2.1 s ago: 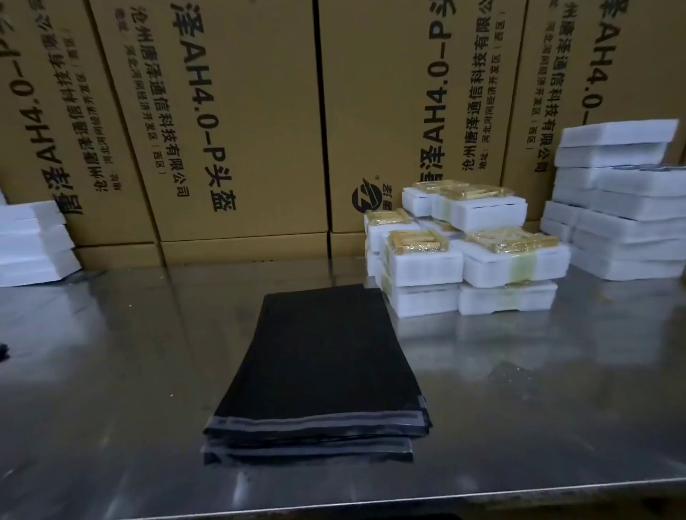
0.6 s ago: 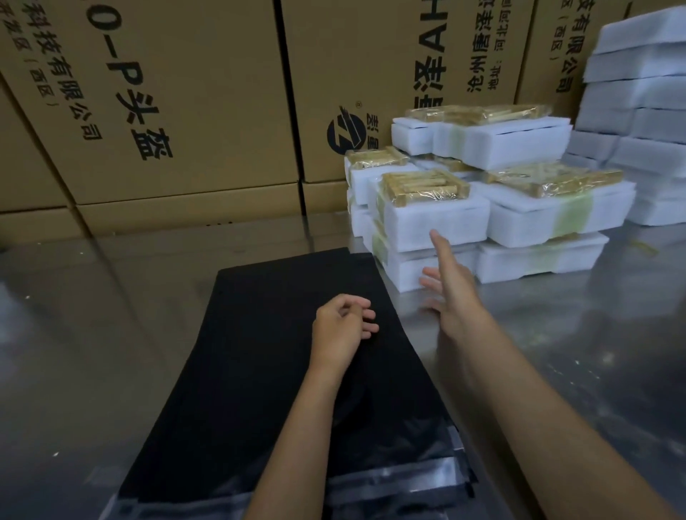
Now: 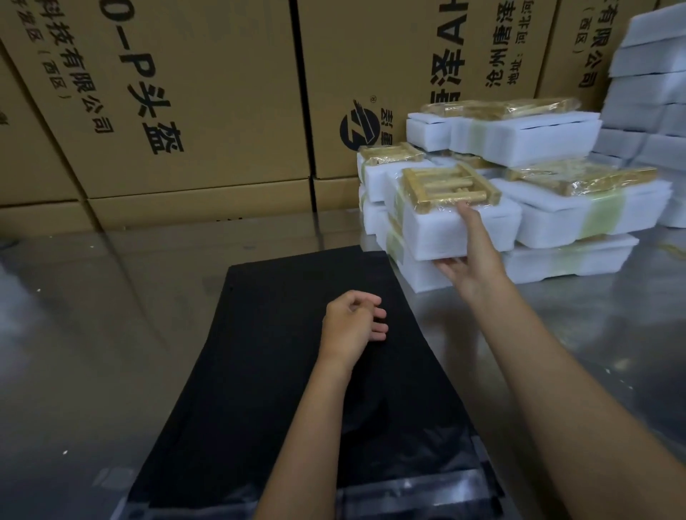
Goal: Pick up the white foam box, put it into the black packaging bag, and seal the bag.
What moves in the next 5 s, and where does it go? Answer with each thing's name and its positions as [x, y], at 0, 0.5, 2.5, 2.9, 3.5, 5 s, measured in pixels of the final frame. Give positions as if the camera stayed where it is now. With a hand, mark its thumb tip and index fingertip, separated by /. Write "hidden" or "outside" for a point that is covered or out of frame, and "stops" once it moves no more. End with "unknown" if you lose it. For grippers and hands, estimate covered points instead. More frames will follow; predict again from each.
white foam box with wooden rack: [452, 217] [426, 240] hidden [406, 295] [397, 299] [397, 299]
black packaging bag: [305, 370] [309, 356] [292, 286] [262, 285] [229, 310] [234, 304]
left hand: [365, 302]/[381, 301] [373, 352]/[356, 312] [313, 340]/[308, 268] [278, 331]/[299, 279] [318, 308]/[324, 283] [313, 301]/[295, 272]
right hand: [453, 200]/[460, 214] [510, 244]/[472, 235] unknown

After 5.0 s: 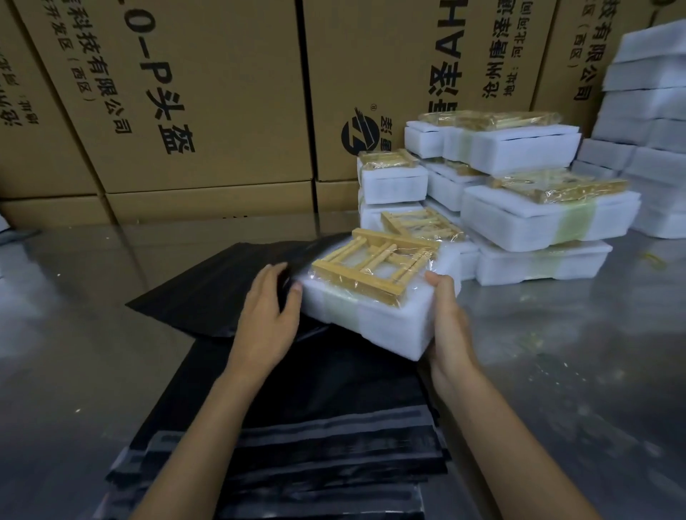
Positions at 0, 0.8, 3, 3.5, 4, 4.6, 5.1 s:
white foam box with wooden rack: [377, 292] [360, 292] hidden hidden hidden hidden hidden
black packaging bag: [227, 287] [202, 302] [406, 295] [426, 294] [392, 293] [343, 320] [337, 320]
left hand: [299, 290]/[286, 263] [282, 284]/[266, 280] [336, 231]/[306, 198] [359, 274]/[360, 287] [366, 295]/[354, 302] [309, 307]/[296, 299] [329, 315]/[285, 296]
right hand: [422, 276]/[408, 287] [389, 284]/[398, 283] unknown

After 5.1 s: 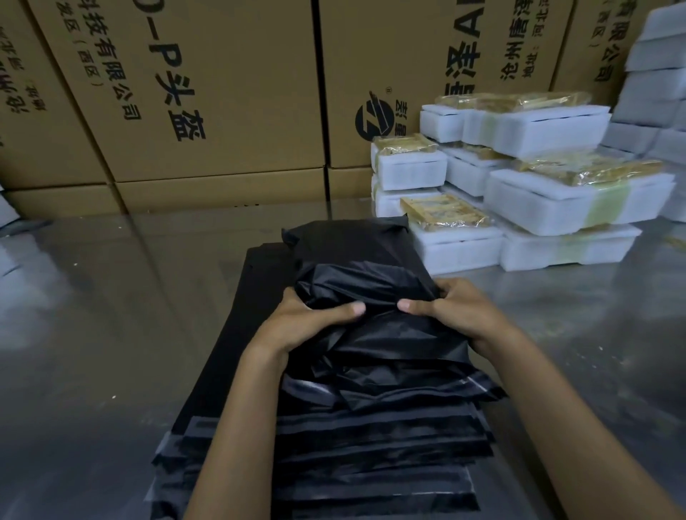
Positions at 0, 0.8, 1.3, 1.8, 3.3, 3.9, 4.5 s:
black packaging bag: [370, 306] [376, 366] [374, 373] [361, 351] [367, 335] [361, 314] [355, 287]
left hand: [365, 300]/[311, 282] [305, 336]/[287, 341] [347, 230]/[302, 208] [329, 255]/[311, 254] [314, 327]/[308, 295] [265, 337]/[266, 313] [293, 280]/[292, 303]
right hand: [394, 306]/[401, 292] [428, 365]/[425, 325] [397, 245]/[412, 213] [377, 265]/[390, 249] [431, 305]/[438, 275] [469, 340]/[459, 333] [418, 272]/[424, 292]

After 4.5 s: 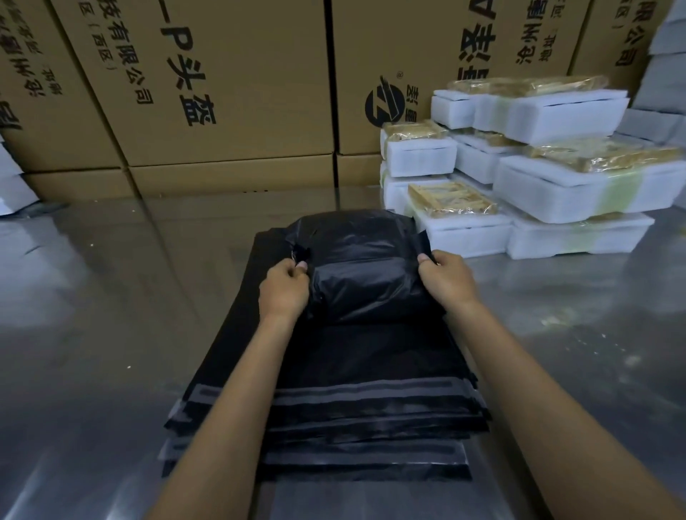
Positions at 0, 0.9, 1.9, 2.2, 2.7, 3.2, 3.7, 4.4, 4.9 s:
black packaging bag: [359, 270] [386, 291] [359, 287] [359, 285] [352, 282] [354, 283] [350, 284] [355, 285] [356, 285]
left hand: [299, 262]/[298, 284] [319, 263]/[319, 256] [299, 248]/[281, 230] [299, 244]/[284, 239] [294, 246]/[288, 239] [291, 247]/[274, 209] [294, 243]/[269, 211] [295, 248]/[264, 229] [298, 249]/[261, 230]
right hand: [423, 257]/[427, 277] [349, 186]/[336, 182] [299, 250]/[291, 248] [296, 228]/[292, 228] [280, 242]/[279, 246] [287, 250]/[277, 243] [282, 242]/[277, 240] [285, 244]/[273, 239] [291, 249]/[275, 253]

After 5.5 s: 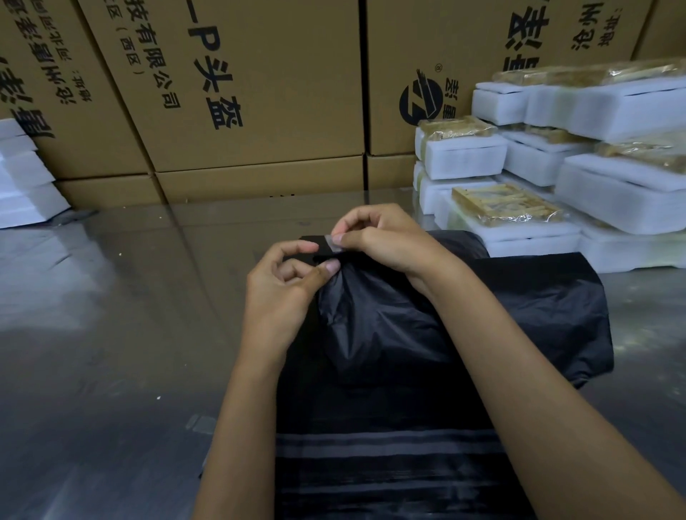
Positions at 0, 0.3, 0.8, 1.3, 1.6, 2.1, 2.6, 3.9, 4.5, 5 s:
black packaging bag: [413, 314] [415, 312] [451, 305] [488, 314] [459, 316] [433, 311] [438, 309] [447, 310] [404, 196] [267, 193]
translucent adhesive backing strip: [333, 243] [366, 229] [461, 234] [503, 256] [527, 268] [566, 289] [630, 315] stops
left hand: [334, 262]/[318, 249] [319, 244]/[320, 254] [351, 303]/[352, 313] [457, 276]/[454, 269] [528, 281]/[474, 241] [503, 301]/[479, 239] [506, 238]/[477, 223] [414, 250]/[395, 282] [345, 175]/[350, 201] [261, 193]/[227, 210]
right hand: [332, 237]/[330, 238] [367, 210]/[363, 210] [516, 197]/[512, 185] [524, 245]/[534, 254] [541, 265]/[554, 270] [612, 293]/[641, 291] [594, 271]/[597, 250] [495, 258]/[478, 292] [430, 167]/[419, 185] [364, 221]/[367, 226]

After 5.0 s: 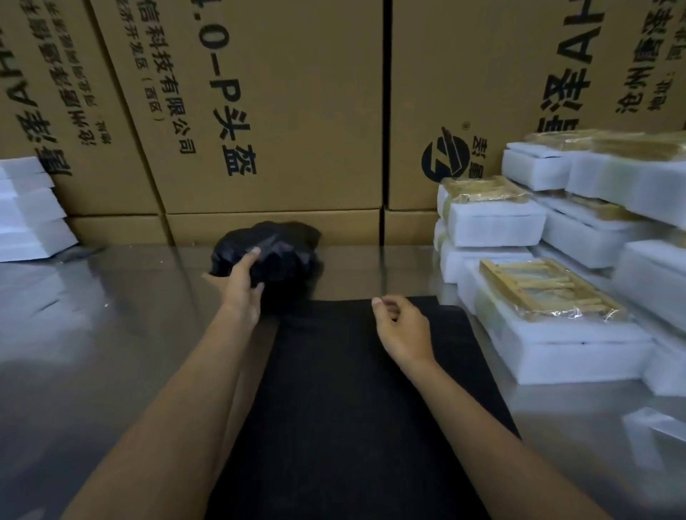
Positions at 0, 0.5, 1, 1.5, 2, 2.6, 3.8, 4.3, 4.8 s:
black packaging bag: [268, 253] [241, 249] stops
white foam box with wooden rack: [555, 321] [555, 321] [555, 321] [560, 322] [551, 305] [609, 325] [531, 368] [521, 374] [549, 382]
black packaging bag: [359, 418] [359, 418] [359, 418] [359, 418] [359, 418] [356, 396] [351, 355] [353, 357] [355, 350]
left hand: [260, 254]/[223, 268] [283, 280]/[258, 262] [391, 293]/[395, 291] [583, 394]/[541, 302] [555, 355]/[529, 294] outside/[449, 451] [405, 518]/[411, 483] [397, 492]/[393, 486] [401, 473]/[398, 475]
right hand: [374, 296]/[378, 299] [391, 298]/[378, 309] [403, 304]/[392, 303] [586, 397]/[573, 399] [576, 353]/[560, 355] outside/[636, 341] outside/[612, 369] [683, 409]/[618, 399] outside/[659, 418]

